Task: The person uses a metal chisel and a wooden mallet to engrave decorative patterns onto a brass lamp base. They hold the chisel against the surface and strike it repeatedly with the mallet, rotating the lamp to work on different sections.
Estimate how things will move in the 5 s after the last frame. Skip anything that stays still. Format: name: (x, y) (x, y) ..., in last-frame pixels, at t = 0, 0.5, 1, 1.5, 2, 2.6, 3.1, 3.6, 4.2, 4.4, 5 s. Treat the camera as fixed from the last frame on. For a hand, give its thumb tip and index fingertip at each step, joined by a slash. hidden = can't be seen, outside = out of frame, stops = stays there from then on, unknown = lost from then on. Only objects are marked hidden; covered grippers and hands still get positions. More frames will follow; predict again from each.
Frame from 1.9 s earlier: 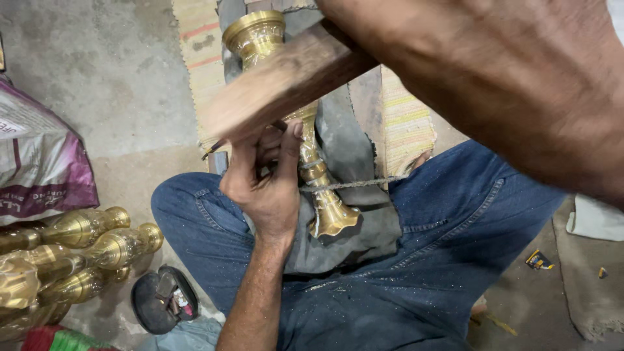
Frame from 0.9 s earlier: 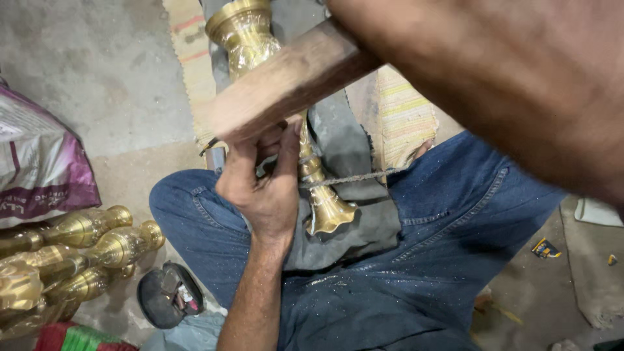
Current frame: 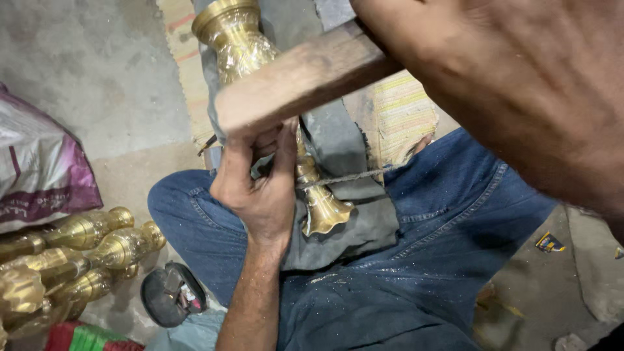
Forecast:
wooden block mallet: (302, 76) (299, 85) (293, 78) (249, 32) outside (372, 2) outside (353, 21) outside outside (423, 2)
dark metal chisel: (274, 133) (267, 142) (260, 151) (229, 137) (293, 81) (299, 88) (291, 75) (295, 72) (292, 75) (295, 74) (300, 78)
left hand: (287, 130)/(260, 118) (291, 129)/(263, 114) (274, 140)/(255, 135) (244, 137)/(229, 124) (301, 102)/(279, 66) (307, 106)/(294, 71) (301, 97)/(285, 58) (305, 93)/(288, 60) (301, 99)/(283, 61) (303, 100)/(286, 63) (308, 101)/(290, 68)

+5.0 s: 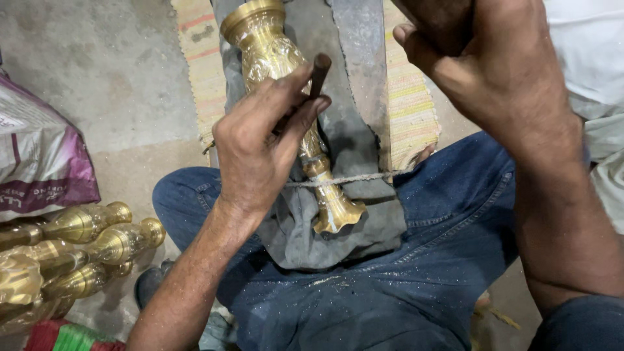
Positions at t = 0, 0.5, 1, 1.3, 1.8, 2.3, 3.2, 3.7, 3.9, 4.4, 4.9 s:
wooden block mallet: (439, 20) (436, 19) (367, 33) (373, 21) (439, 22) (369, 47) (380, 54) (384, 54) (380, 58) (395, 28) (448, 36)
dark metal chisel: (317, 83) (318, 77) (318, 78) (321, 90) (322, 82) (321, 90) (322, 95) (323, 99) (322, 101) (326, 97) (327, 98)
left hand: (322, 106)/(308, 72) (324, 103)/(310, 74) (325, 104)/(311, 74) (324, 113)/(315, 79) (327, 110)/(314, 81) (325, 112)/(313, 82) (328, 116)/(316, 82) (326, 123)/(316, 92) stops
right hand: (414, 48)/(431, 14) (418, 47)/(434, 22) (425, 53)/(431, 20) (420, 55)/(429, 24) (416, 54)/(447, 36) (431, 63)/(440, 38) (432, 66)/(450, 42) (440, 69)/(451, 44) (429, 68)/(453, 40) (445, 68)/(454, 35) (427, 76)/(447, 31)

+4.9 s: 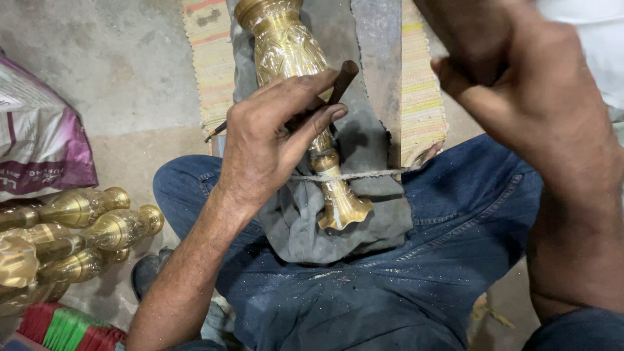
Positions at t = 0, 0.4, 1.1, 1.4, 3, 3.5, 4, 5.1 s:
wooden block mallet: (466, 31) (462, 26) (468, 29) (404, 66) outside (337, 26) outside (310, 28)
dark metal chisel: (338, 90) (337, 95) (340, 97) (335, 106) (286, 90) (299, 85) (283, 78) (287, 92)
left hand: (339, 118)/(331, 82) (338, 122)/(330, 83) (339, 127)/(334, 86) (335, 129)/(327, 96) (306, 100)/(278, 68) (306, 100)/(291, 71) (299, 98)/(273, 60) (302, 108)/(279, 76)
right hand: (441, 72)/(466, 25) (452, 75)/(470, 48) (451, 78)/(476, 43) (453, 78)/(475, 43) (370, 38)/outside outside (416, 11)/outside (403, 39)/(414, 6)

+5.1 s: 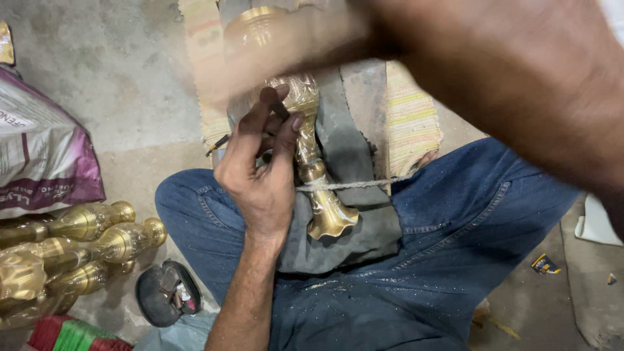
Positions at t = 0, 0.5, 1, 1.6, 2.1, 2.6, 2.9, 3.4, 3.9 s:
wooden block mallet: (297, 47) (310, 52) (264, 21) (250, 44) (242, 54) (288, 84) (289, 96) (231, 63) hidden
dark metal chisel: (279, 107) (280, 105) (274, 102) (273, 111) (268, 112) (272, 127) (272, 126) (270, 124) (276, 126)
left hand: (295, 121)/(270, 92) (294, 117)/(271, 92) (292, 120)/(268, 95) (291, 125)/(263, 103) (288, 126)/(261, 107) (285, 132)/(261, 117) (289, 133)/(262, 118) (286, 133)/(263, 122) (292, 133)/(268, 118)
right hand: (386, 53)/(395, 23) (389, 33)/(397, 7) (392, 17)/(385, 12) (383, 47)/(386, 21) (398, 46)/(375, 16) (395, 35)/(365, 7) (389, 61)/(380, 23) (391, 82)/(391, 32) unknown

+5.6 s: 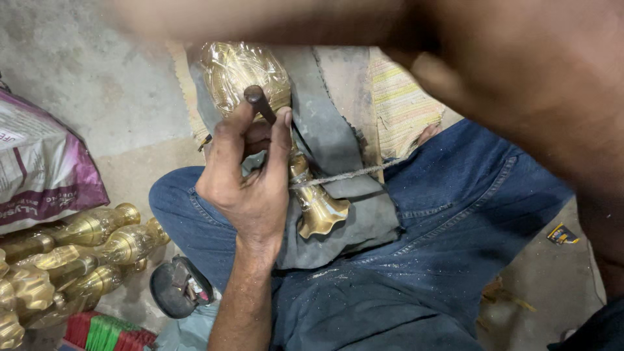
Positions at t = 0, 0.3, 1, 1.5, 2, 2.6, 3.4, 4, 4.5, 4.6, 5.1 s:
wooden block mallet: (278, 20) (315, 57) (341, 27) (352, 5) outside outside outside outside outside (345, 7) outside
dark metal chisel: (264, 108) (271, 115) (170, 151) (235, 76) (228, 117) (292, 72) (285, 65) (290, 59) (292, 61) (294, 64) (301, 68)
left hand: (279, 120)/(256, 108) (282, 117)/(256, 106) (196, 138)/(166, 131) (250, 84)/(225, 57) (245, 120)/(219, 93) (301, 92)/(280, 51) (297, 90)/(274, 47) (301, 88)/(282, 52) (303, 87)/(282, 52) (305, 89)/(285, 54) (308, 97)/(292, 64)
right hand: (412, 43)/(406, 13) (405, 19)/(399, 2) (416, 42)/outside (360, 68)/(381, 5) (284, 81)/outside (379, 38)/outside (419, 14)/outside (398, 9)/outside (401, 18)/outside (405, 12)/outside (411, 26)/outside

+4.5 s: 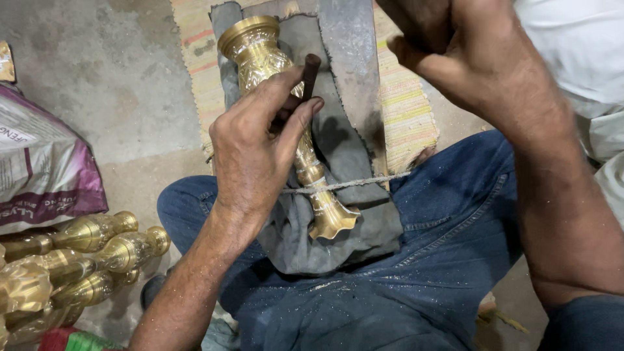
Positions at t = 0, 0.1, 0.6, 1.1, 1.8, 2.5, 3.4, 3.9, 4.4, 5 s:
wooden block mallet: (419, 20) (358, 42) (421, 28) (395, 29) (367, 56) (371, 53) (388, 47) (482, 41) (408, 78) (470, 40)
dark metal chisel: (309, 83) (310, 85) (316, 90) (318, 90) (318, 92) (320, 99) (322, 107) (331, 113) (335, 113) (335, 123)
left hand: (317, 107)/(301, 75) (318, 109)/(303, 77) (320, 115)/(308, 86) (323, 117)/(311, 91) (323, 118)/(309, 90) (324, 127)/(312, 93) (325, 135)/(317, 104) (333, 140)/(327, 99) (335, 144)/(331, 103) (337, 149)/(333, 109)
right hand: (405, 54)/(415, 22) (408, 49)/(409, 15) (413, 62)/(416, 37) (411, 71)/(432, 50) (423, 72)/(428, 46) (409, 78)/(429, 51) (426, 83)/(437, 47) (439, 95)/(450, 64) (449, 98)/(462, 70) (435, 101)/(452, 65)

